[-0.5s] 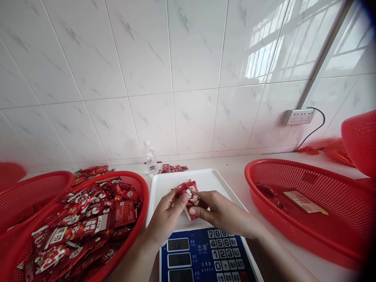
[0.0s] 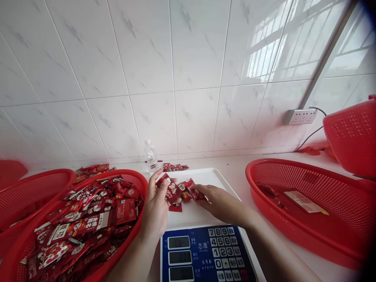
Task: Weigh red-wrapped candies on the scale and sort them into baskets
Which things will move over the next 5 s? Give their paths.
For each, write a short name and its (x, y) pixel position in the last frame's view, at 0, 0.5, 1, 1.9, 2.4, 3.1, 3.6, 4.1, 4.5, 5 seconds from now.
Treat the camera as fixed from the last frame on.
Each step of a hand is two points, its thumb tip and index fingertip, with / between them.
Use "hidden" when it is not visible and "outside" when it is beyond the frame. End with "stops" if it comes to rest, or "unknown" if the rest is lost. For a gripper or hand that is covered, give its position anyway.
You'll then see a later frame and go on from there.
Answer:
bunch of red-wrapped candies: (175, 192) (191, 197) (187, 194) (178, 193) (183, 188) (174, 191) (182, 198) (161, 181) (171, 184) (178, 187)
left hand: (167, 178)/(163, 171) (188, 190)/(192, 183) (190, 193)/(192, 188) (172, 179)/(172, 175) (180, 183)/(181, 177) (175, 180)/(176, 178) (182, 184)/(187, 184) (153, 167)/(155, 165) (165, 171)/(167, 170) (176, 173)/(177, 171)
right hand: (198, 198)/(190, 191) (196, 190)/(183, 179) (188, 200)/(194, 201) (202, 198)/(200, 200) (201, 182)/(202, 187) (196, 205)/(187, 206) (192, 194)/(188, 196) (179, 188)/(178, 175) (170, 202)/(169, 194) (191, 172)/(192, 183)

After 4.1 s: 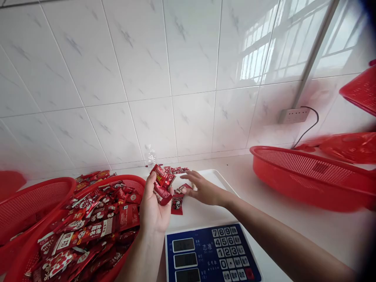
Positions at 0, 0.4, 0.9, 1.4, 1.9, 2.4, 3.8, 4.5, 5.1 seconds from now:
bunch of red-wrapped candies: (163, 185) (173, 188) (180, 189) (198, 193) (200, 190) (251, 167) (268, 189) stops
bunch of red snack packets: hidden hidden hidden hidden hidden hidden hidden (157, 179) (193, 206)
left hand: (155, 172)/(157, 169) (167, 174)/(169, 174) (178, 176)/(179, 174) (209, 200)/(206, 181) (208, 200)/(196, 173) (202, 197)/(193, 173) (138, 233)/(144, 205) (156, 179)/(160, 173) (139, 192)/(142, 184)
right hand: (182, 191)/(179, 178) (173, 206)/(172, 198) (192, 175)/(193, 185) (205, 177)/(191, 186) (204, 174)/(193, 178) (268, 148)/(261, 156) (215, 218)/(210, 215) (216, 216)/(210, 213) (218, 212)/(212, 210)

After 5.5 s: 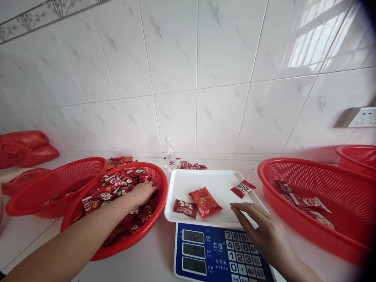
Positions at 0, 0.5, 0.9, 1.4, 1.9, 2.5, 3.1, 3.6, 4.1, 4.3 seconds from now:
bunch of red snack packets: (204, 203) (204, 203) (204, 203) (204, 203) (204, 203) (204, 203) (204, 203) (206, 200) (207, 197) (228, 209)
red candy with round white logo: hidden hidden hidden hidden hidden hidden (207, 177) (242, 203) (237, 204) hidden
left hand: (152, 196)/(158, 192) (167, 168)/(166, 167) (207, 222)/(200, 183) (203, 176)/(205, 171) (195, 185)/(202, 182) (194, 185)/(200, 180) (204, 177)/(207, 179) (197, 197)/(194, 192) (196, 177)/(199, 176) (227, 197)/(229, 193)
right hand: (237, 211)/(231, 208) (240, 212)/(232, 207) (242, 204)/(236, 199) (230, 194)/(223, 188) (226, 193)/(217, 184) (227, 182)/(224, 180) (247, 197)/(234, 186) (247, 197)/(239, 189) (246, 198)/(235, 189) (235, 208)/(225, 197)

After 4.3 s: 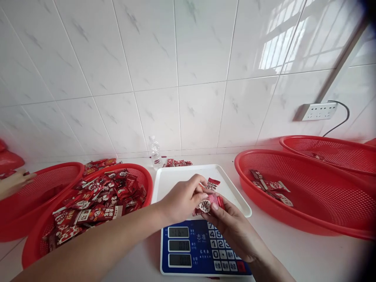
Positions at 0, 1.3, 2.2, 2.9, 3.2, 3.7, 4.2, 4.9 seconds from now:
bunch of red snack packets: (207, 203) (217, 190) (209, 194) (209, 199) (206, 200) (204, 200) (205, 197) (202, 194)
left hand: (206, 192)/(208, 188) (211, 198)/(197, 193) (213, 179)/(210, 179) (227, 197)/(219, 188) (220, 196)/(217, 191) (216, 188)/(214, 186) (215, 180)/(212, 182) (208, 170)/(210, 179)
right hand: (213, 201)/(205, 191) (240, 185)/(240, 184) (219, 194)/(218, 185) (225, 191)/(222, 180) (222, 194)/(218, 184) (238, 189)/(234, 181) (225, 192)/(223, 187) (227, 191)/(226, 181)

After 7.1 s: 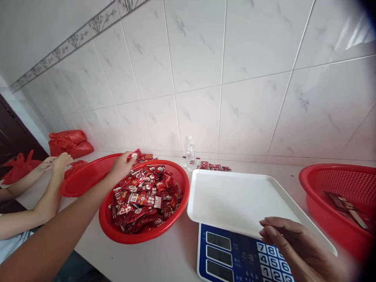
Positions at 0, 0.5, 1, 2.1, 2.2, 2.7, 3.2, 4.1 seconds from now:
bunch of red and yellow candies: hidden hidden hidden (226, 200) (234, 205) (239, 209) (236, 206) (236, 206)
left hand: (137, 157)/(137, 156) (145, 172)/(146, 170) (170, 201)/(173, 186) (234, 190)/(236, 183) (239, 205)/(242, 189) (251, 230)/(248, 193) (210, 201)/(213, 186) (175, 188)/(175, 186)
right hand: (267, 233)/(265, 224) (265, 231)/(263, 226) (264, 230)/(260, 226) (271, 221)/(262, 220) (270, 219)/(260, 216) (256, 226)/(245, 214) (249, 231)/(237, 216) (247, 231)/(237, 216)

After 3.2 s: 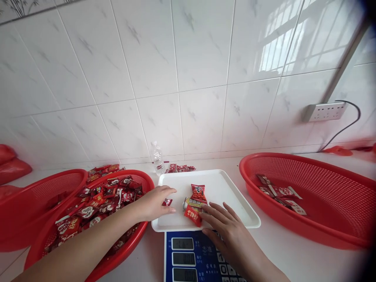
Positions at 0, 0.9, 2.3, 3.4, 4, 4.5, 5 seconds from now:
small red candy: (167, 202) (180, 196) stops
left hand: (173, 206)/(177, 190) (141, 200)/(142, 197) (197, 180)/(197, 184) (188, 207)/(188, 188) (195, 190)/(193, 188) (178, 209)/(178, 192) (173, 222)/(174, 202)
right hand: (206, 226)/(196, 214) (204, 227)/(196, 214) (207, 228)/(197, 215) (208, 220)/(201, 212) (209, 220)/(201, 211) (211, 219)/(202, 211) (201, 231)/(194, 219)

